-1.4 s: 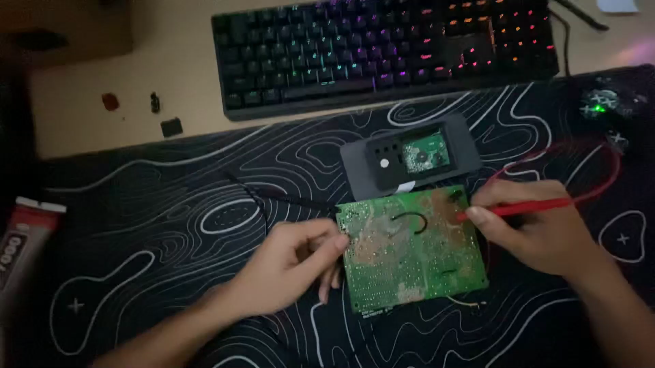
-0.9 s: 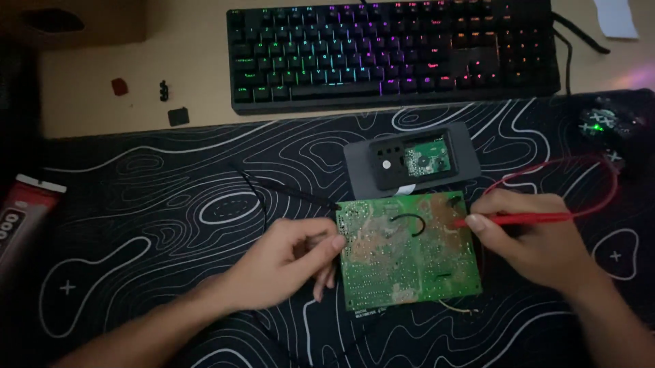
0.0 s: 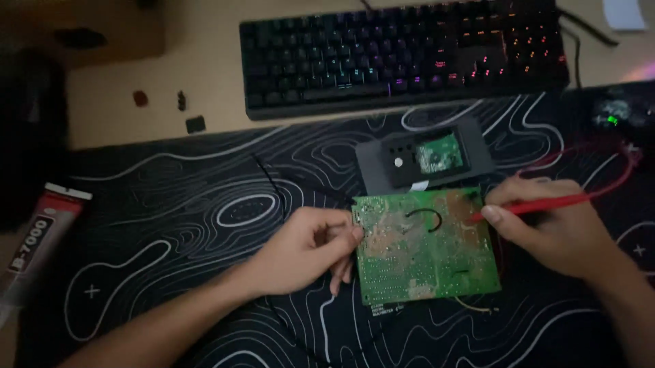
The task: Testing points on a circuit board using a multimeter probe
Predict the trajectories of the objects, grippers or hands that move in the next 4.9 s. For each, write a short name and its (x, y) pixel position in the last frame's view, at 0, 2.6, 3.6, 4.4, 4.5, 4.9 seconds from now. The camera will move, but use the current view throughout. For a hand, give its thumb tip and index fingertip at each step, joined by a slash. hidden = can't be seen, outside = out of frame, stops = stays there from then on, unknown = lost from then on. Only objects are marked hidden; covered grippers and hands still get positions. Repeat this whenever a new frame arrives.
red multimeter probe: (527, 206) (524, 222) (520, 222) (521, 219) stops
left hand: (364, 230)/(346, 259) outside (353, 181)/(353, 217) (351, 180)/(358, 214) (350, 180)/(359, 213) (349, 179)/(354, 216)

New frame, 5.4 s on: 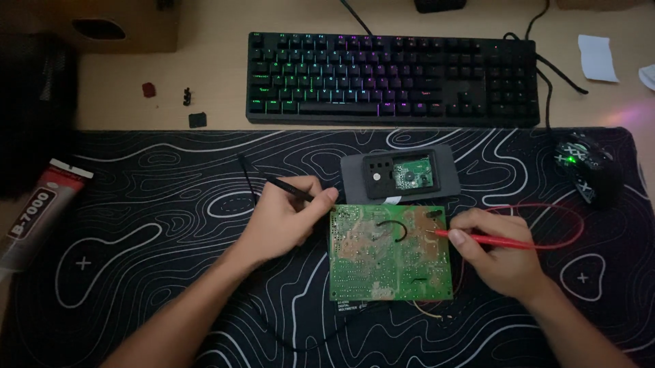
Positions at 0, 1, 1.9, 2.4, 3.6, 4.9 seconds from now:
black multimeter probe: (296, 191) (300, 196) (293, 194) (295, 194) (293, 196) (298, 206)
left hand: (336, 193)/(319, 218) (332, 213)/(334, 204) (327, 197)/(324, 223) (329, 197)/(330, 221) (327, 196)/(321, 221) (331, 209)/(301, 234)

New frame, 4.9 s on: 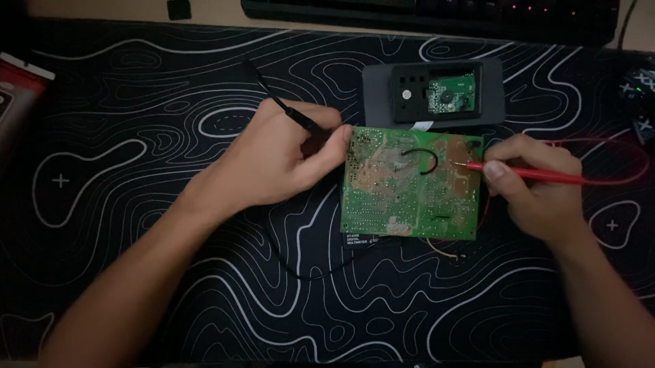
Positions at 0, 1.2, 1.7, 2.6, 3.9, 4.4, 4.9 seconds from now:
red multimeter probe: (522, 172) (522, 173) (521, 172) (516, 186) (532, 196) stops
black multimeter probe: (310, 125) (306, 116) (320, 127) (329, 138) (346, 147) (331, 131) (337, 134)
left hand: (350, 131)/(312, 160) (348, 123)/(313, 156) (355, 130)/(320, 158) (358, 141)/(325, 163) (367, 151)/(347, 164) (364, 147)/(342, 163) (362, 146)/(336, 166)
right hand: (487, 161)/(482, 172) (487, 163)/(481, 172) (488, 163)/(482, 172) (486, 168)/(481, 187) (500, 177)/(512, 209) (502, 178)/(503, 207) (501, 177)/(505, 207)

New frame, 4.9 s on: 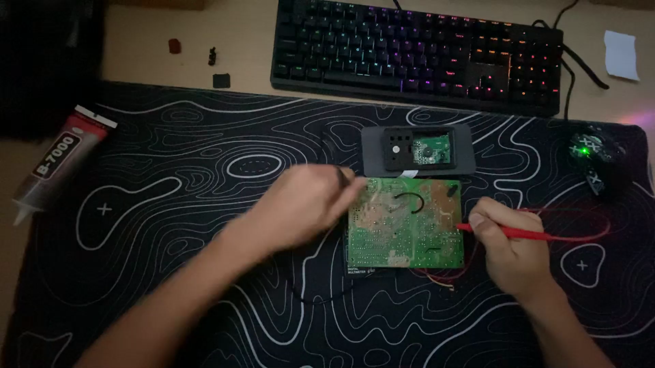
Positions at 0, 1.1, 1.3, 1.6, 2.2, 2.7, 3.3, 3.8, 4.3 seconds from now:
red multimeter probe: (504, 232) (505, 232) (506, 231) (504, 231) (503, 233) (508, 225) (507, 223) (510, 218) (509, 226)
black multimeter probe: (342, 178) (343, 179) (350, 185) (344, 181) (336, 176) (331, 175) (329, 175) (339, 186) (319, 175)
left hand: (362, 188)/(341, 204) (362, 187)/(341, 202) (365, 190)/(344, 203) (363, 190)/(342, 201) (360, 184)/(334, 200) (355, 177)/(321, 207) (355, 179)/(329, 206) (363, 188)/(337, 206) (354, 181)/(330, 205)
right hand: (478, 217)/(484, 243) (479, 216)/(482, 241) (478, 214)/(487, 243) (477, 215)/(481, 244) (477, 216)/(477, 242) (485, 207)/(486, 234) (483, 205)/(483, 232) (482, 203)/(481, 230) (480, 207)/(483, 237)

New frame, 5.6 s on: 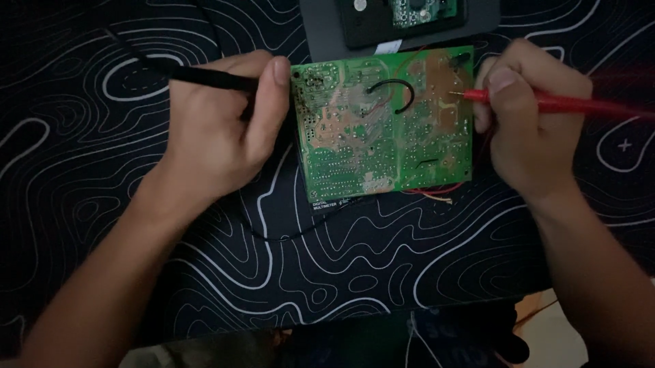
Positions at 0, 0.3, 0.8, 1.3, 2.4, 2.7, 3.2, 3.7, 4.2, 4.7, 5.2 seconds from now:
red multimeter probe: (534, 101) (534, 100) (536, 98) (530, 95) (543, 87) (533, 86) (537, 77) (555, 66) (513, 83) (413, 173) (382, 177)
black multimeter probe: (223, 80) (227, 84) (220, 73) (226, 78) (211, 40) (201, 38) (229, 61) (206, 82) (221, 65) (244, 27) (244, 27)
large green circuit board: (386, 123) (385, 124) (386, 123) (386, 123) (389, 128) (386, 130) (390, 123) (383, 135) (381, 136) (393, 136) (393, 136)
left hand: (283, 63)/(260, 124) (288, 69)/(264, 118) (283, 69)/(244, 125) (291, 75)/(259, 126) (288, 53)/(242, 121) (277, 41)/(235, 114) (285, 62)/(270, 112) (273, 74)/(279, 112) (268, 81)/(261, 138) (374, 204)/(363, 159) (402, 199)/(406, 175)
right hand: (498, 68)/(488, 114) (498, 66)/(492, 110) (497, 66)/(494, 110) (496, 65)/(490, 109) (488, 63)/(496, 112) (492, 64)/(498, 112) (497, 62)/(502, 104) (495, 58)/(518, 44) (469, 96)/(464, 82) (389, 191)/(405, 174) (389, 193)/(404, 167)

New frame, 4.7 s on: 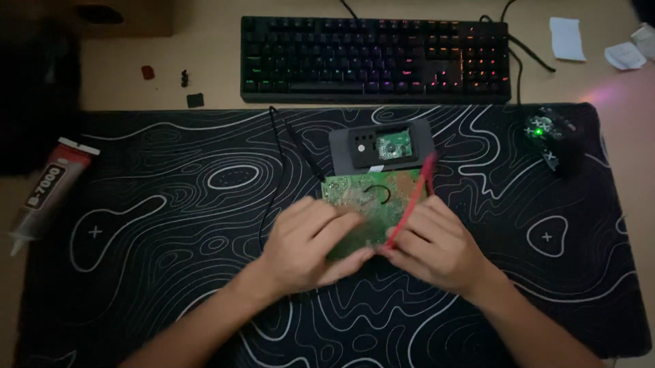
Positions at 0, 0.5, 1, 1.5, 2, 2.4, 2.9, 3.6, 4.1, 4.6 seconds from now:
red multimeter probe: (393, 237) (372, 231) (373, 227) (366, 227) (362, 233) (345, 224) (334, 215) (329, 212) (321, 210) (326, 216)
left hand: (369, 249)/(362, 222) (383, 240)/(384, 227) (379, 238)/(383, 222) (370, 231)/(379, 220) (372, 236)/(377, 229) (353, 226)/(356, 222) (348, 217)/(346, 212) (345, 213)/(343, 213) (336, 210)/(336, 211) (344, 215)/(344, 216)
right hand: (379, 248)/(388, 239) (377, 244)/(385, 229) (381, 233)/(382, 218) (383, 238)/(381, 225) (384, 241)/(379, 232) (418, 205)/(421, 198) (426, 190)/(429, 208) (426, 191)/(432, 210) stops

